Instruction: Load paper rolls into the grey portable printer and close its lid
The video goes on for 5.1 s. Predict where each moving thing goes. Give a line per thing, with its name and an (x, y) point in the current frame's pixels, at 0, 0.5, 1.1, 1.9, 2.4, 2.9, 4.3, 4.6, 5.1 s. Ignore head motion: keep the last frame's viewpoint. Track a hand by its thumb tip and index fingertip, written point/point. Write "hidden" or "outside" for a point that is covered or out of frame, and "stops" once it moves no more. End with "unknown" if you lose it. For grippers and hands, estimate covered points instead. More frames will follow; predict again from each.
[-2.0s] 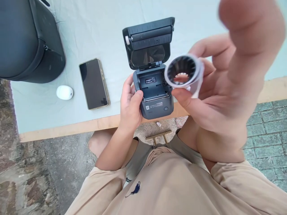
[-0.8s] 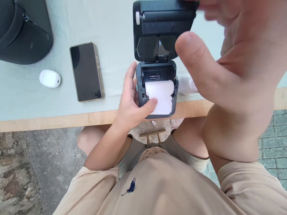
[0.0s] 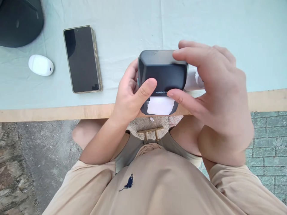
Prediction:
grey portable printer: (161, 81) (159, 79) (154, 77) (161, 75) (157, 78) (160, 75) (159, 76) (154, 75) (147, 71)
paper roll with wide black core: (161, 106) (160, 104) (156, 101) (161, 78) (206, 62) (256, 44) hidden hidden (231, 48)
paper roll with narrow core: (194, 79) (194, 79) (194, 79) (194, 79) (194, 79) (194, 79) hidden (213, 59) (190, 72)
left hand: (151, 75)/(153, 61) (126, 57)/(149, 45) (122, 57)/(146, 54) (144, 64)/(155, 58) (143, 66)/(153, 60) (143, 63)/(155, 59) (139, 65)/(153, 59) (135, 64)/(147, 59) (128, 64)/(138, 58)
right hand: (167, 91)/(171, 57) (160, 87)/(173, 37) (160, 70)/(162, 47) (197, 46)/(187, 61) unknown

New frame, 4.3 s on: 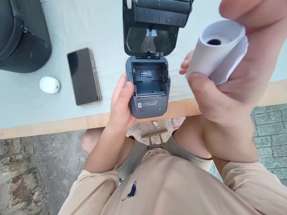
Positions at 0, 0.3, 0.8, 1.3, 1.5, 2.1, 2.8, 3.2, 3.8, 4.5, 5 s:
grey portable printer: (148, 84) (144, 84) (136, 81) (143, 83) (143, 85) (143, 88) (145, 86) stops
paper roll with narrow core: hidden (190, 65) (178, 76) (177, 59) (146, 73) (148, 74) (145, 73) (144, 79) (147, 80) (147, 96) (151, 95)
left hand: (128, 77)/(141, 70) (124, 77)/(136, 71) (118, 78)/(127, 71) (123, 76)/(136, 69) (128, 77)/(141, 70) (127, 84)/(141, 73) (130, 80)/(140, 75) (132, 80)/(140, 74) (134, 82)/(140, 73) (148, 103)/(138, 76) (150, 103)/(140, 72)

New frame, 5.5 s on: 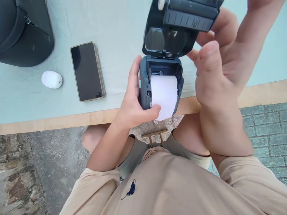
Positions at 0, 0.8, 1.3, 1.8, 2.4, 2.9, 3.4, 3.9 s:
grey portable printer: (161, 82) (158, 82) (156, 83) (158, 83) (154, 80) (155, 82) (159, 84) (150, 80)
paper roll with narrow core: (164, 93) (163, 104) (159, 106) (160, 105) (157, 105) (156, 82) (161, 86) (220, 46)
left hand: (159, 110)/(144, 56) (150, 99)/(141, 57) (150, 80)/(152, 64) (128, 67)/(152, 65) (121, 68)/(144, 67) (146, 80)/(150, 66) (147, 82)/(145, 62) (134, 77)/(136, 62)
right hand: (199, 49)/(189, 5) (174, 87)/(170, 70) (169, 86)/(164, 63) (172, 87)/(171, 54) (164, 92)/(170, 63) (166, 75)/(158, 68) (168, 87)/(161, 74) (214, 45)/(208, 31)

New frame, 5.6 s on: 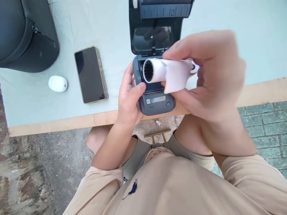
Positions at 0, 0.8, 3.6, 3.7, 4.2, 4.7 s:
grey portable printer: (155, 82) (155, 84) (157, 81) (158, 83) (159, 82) (147, 78)
paper roll with wide black core: (166, 72) (157, 89) (264, 65) (258, 65) (230, 58) (230, 58)
left hand: (145, 81)/(145, 65) (157, 93)/(143, 63) (139, 74)/(151, 73) (140, 75)/(151, 74) (139, 75)/(153, 69) (120, 66)/(144, 64)

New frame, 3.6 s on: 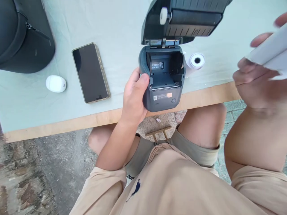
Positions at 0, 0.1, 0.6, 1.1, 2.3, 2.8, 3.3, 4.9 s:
grey portable printer: (162, 75) (164, 76) (164, 76) (153, 72) (160, 74) (153, 71) (162, 72) (170, 75)
paper roll with wide black core: (271, 53) (264, 53) (237, 47) stops
paper roll with narrow core: (195, 61) (195, 61) (195, 61) (194, 63) (204, 65) hidden hidden (172, 85)
left hand: (146, 68)/(156, 68) (146, 69)/(156, 68) (145, 69)/(158, 62) (125, 61)/(149, 57) (137, 62)/(153, 70) (127, 62)/(150, 60) (150, 65)/(154, 58) (172, 93)/(159, 65)
right hand: outside/(255, 20) (266, 51)/(258, 38) (208, 71)/(236, 30) (182, 75)/(183, 48) (183, 75)/(188, 27) unknown

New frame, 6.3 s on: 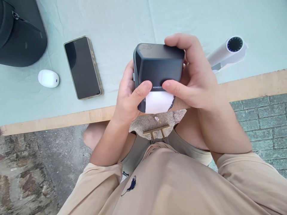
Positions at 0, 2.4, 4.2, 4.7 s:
grey portable printer: (158, 75) (146, 67) (143, 68) (148, 70)
paper roll with wide black core: (228, 52) (228, 52) (148, 51) (148, 75)
paper roll with narrow core: (159, 102) (207, 86) (174, 65) hidden
left hand: (151, 77)/(151, 63) (129, 65)/(127, 51) (130, 71)/(124, 53) (135, 79)/(128, 53)
right hand: (162, 88)/(163, 45) (193, 101)/(202, 78) (159, 68)/(145, 38) (152, 92)/(156, 88)

